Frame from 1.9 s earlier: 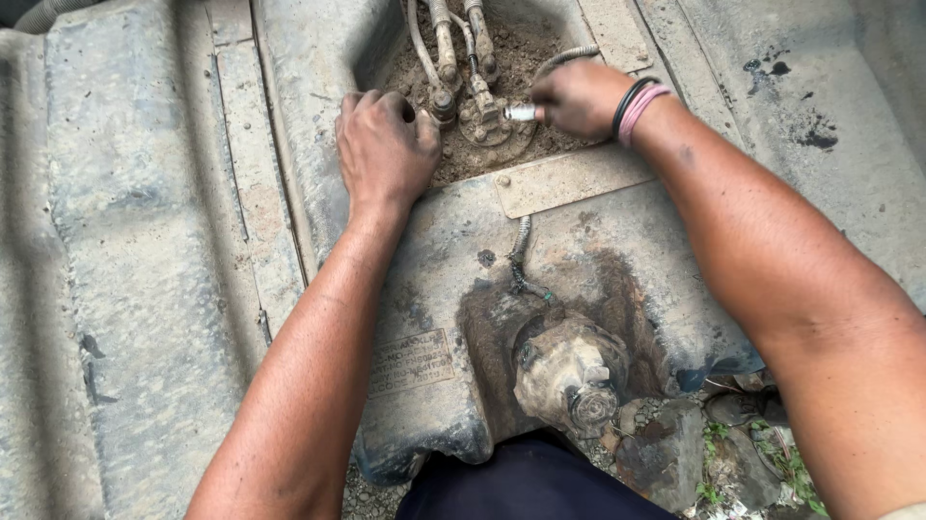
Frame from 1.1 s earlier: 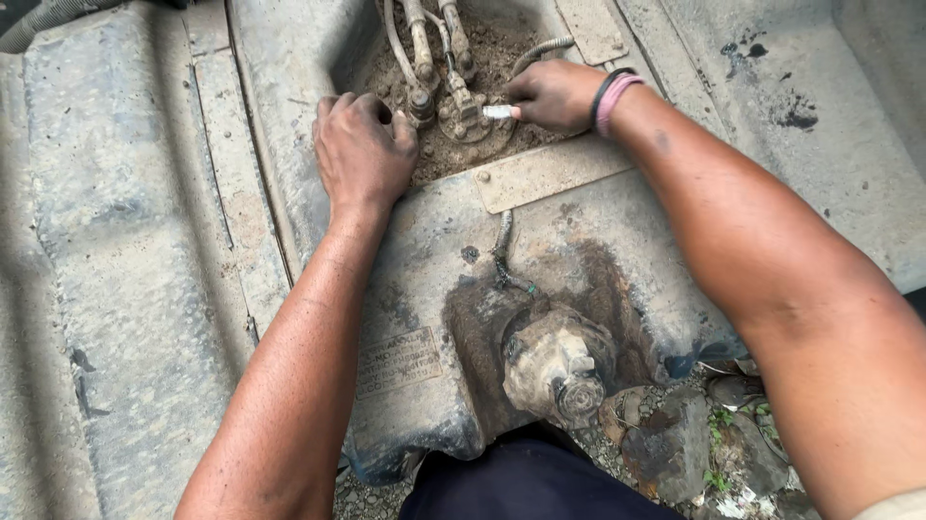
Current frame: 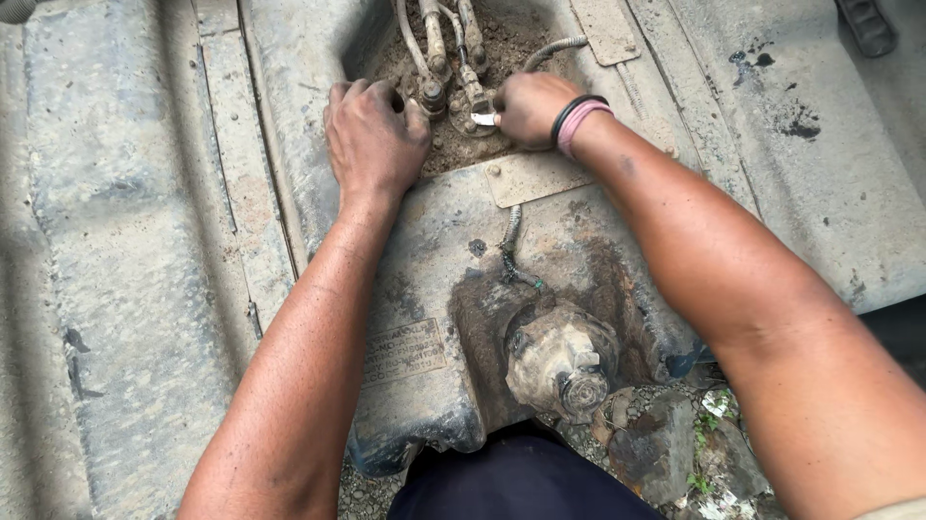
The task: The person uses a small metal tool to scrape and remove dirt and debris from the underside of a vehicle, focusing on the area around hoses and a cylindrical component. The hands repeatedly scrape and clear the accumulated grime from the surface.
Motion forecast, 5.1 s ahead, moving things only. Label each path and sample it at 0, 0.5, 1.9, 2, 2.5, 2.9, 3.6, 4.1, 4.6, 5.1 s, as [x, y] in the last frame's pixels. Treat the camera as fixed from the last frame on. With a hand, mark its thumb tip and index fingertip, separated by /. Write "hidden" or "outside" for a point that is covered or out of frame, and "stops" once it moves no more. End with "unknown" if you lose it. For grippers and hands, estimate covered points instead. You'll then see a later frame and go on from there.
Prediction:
small metal scraping tool: [486, 118] [496, 116] [477, 120] [471, 140] [474, 132] [498, 113] hidden hidden hidden [491, 126]
right hand: [508, 117]/[497, 111] [505, 117]/[511, 115] [485, 123]/[497, 131] [472, 139]/[485, 139] [483, 130]/[494, 135] [519, 110]/[514, 108] [505, 120]/[506, 127] [503, 107]/[496, 115] [499, 107]/[491, 114] [493, 130]/[509, 128]

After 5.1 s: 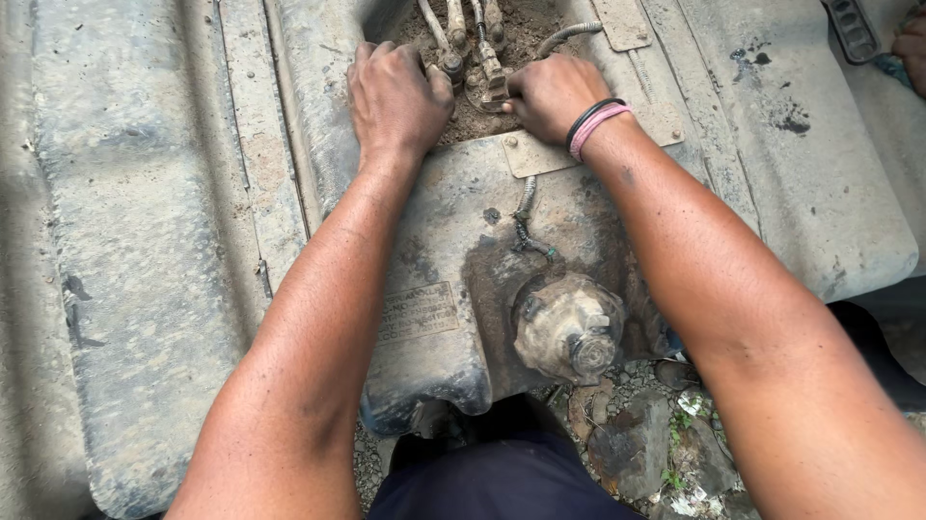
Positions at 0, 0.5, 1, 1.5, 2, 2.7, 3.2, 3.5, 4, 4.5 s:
right hand: [507, 107]/[521, 107] [514, 87]/[523, 101] [511, 86]/[522, 100] [519, 81]/[526, 97] [491, 88]/[504, 100] [510, 80]/[521, 88] [487, 63]/[505, 76] [495, 52]/[499, 49] [483, 57]/[501, 46] [526, 66]/[505, 69]

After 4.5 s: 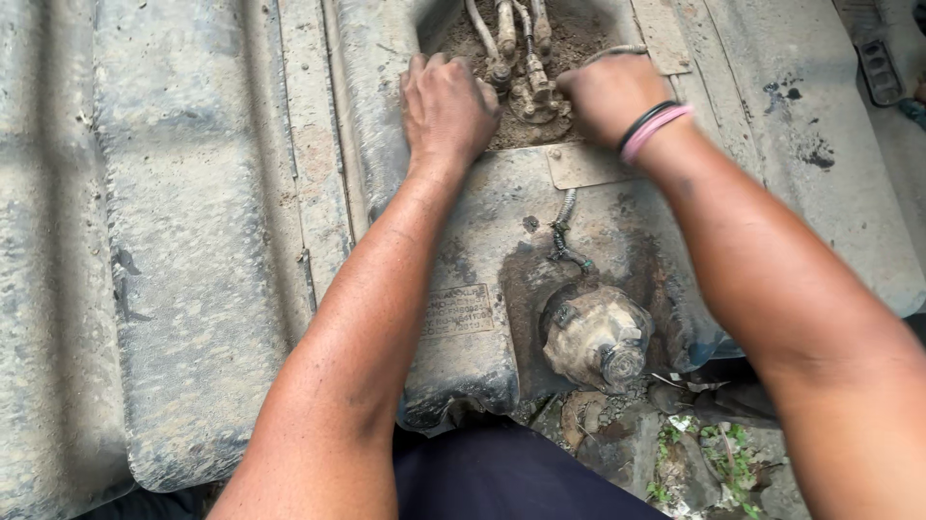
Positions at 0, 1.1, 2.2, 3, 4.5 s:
right hand: [580, 87]/[557, 88] [594, 73]/[581, 83] [612, 60]/[607, 69] [577, 95]/[571, 87] [592, 70]/[583, 75]

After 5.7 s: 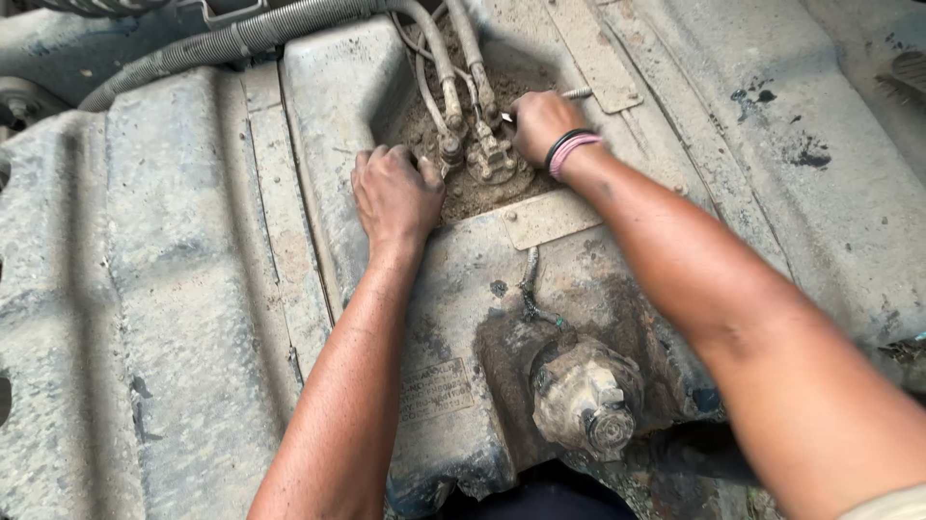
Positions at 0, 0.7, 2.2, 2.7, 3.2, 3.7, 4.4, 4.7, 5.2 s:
small metal scraping tool: [508, 118] [526, 146] [537, 124] [535, 147] [533, 169] [535, 174] [520, 184] stops
right hand: [518, 128]/[526, 132] [551, 142]/[552, 154] [562, 121]/[548, 123] [542, 141]/[533, 147] [548, 159]/[549, 157] [555, 161]/[542, 163] [526, 174]/[530, 171] [547, 167]/[553, 166] [535, 172]/[550, 171]

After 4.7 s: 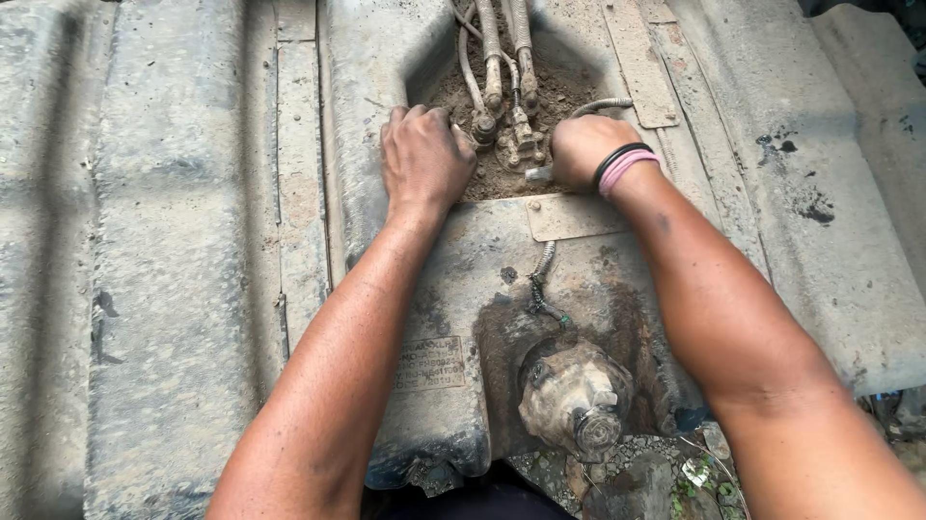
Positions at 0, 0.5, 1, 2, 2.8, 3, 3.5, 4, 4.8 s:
small metal scraping tool: [540, 173] [542, 174] [514, 150] hidden hidden [503, 138] hidden hidden [523, 168]
right hand: [573, 165]/[577, 166] [556, 168]/[570, 171] [528, 143]/[532, 158] [523, 161]/[531, 162] [512, 160]/[503, 164] [524, 153]/[541, 155] [526, 155]/[533, 165] [561, 163]/[561, 166] [540, 167]/[547, 174]

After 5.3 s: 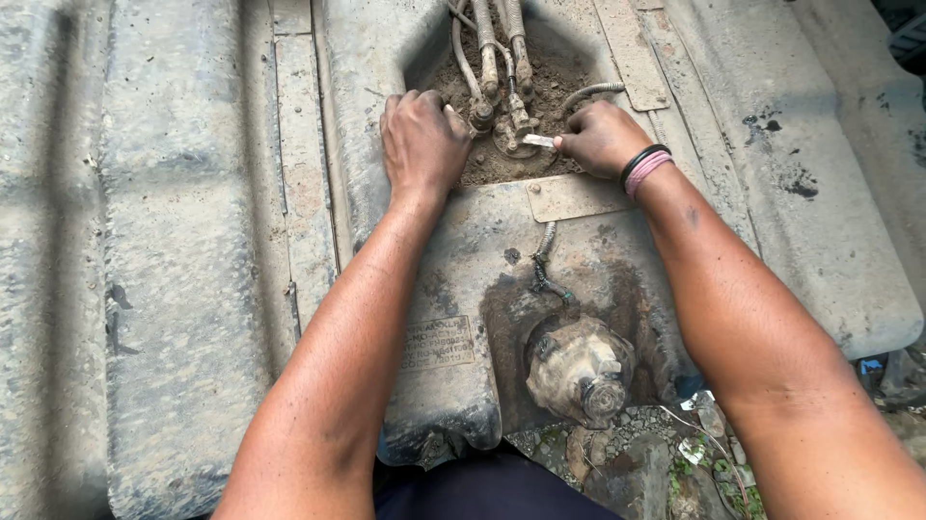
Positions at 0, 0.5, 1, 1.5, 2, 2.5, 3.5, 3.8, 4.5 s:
small metal scraping tool: [541, 140] [530, 158] [489, 80] [523, 106] [498, 97] [506, 110] [495, 106] [498, 112] [511, 86]
left hand: [438, 114]/[441, 123] [501, 152]/[508, 111] [498, 118]/[490, 116] [509, 130]/[516, 114] [512, 129]/[509, 119] [511, 132]/[506, 123] [503, 126]/[501, 111] [514, 140]/[502, 129] [507, 116]/[504, 99]
right hand: [554, 142]/[569, 152] [512, 125]/[503, 132] [575, 139]/[582, 149] [569, 144]/[581, 154] [569, 146]/[579, 158] [566, 147]/[577, 158] [567, 143]/[577, 160] [563, 144]/[574, 159] [560, 147]/[571, 161]

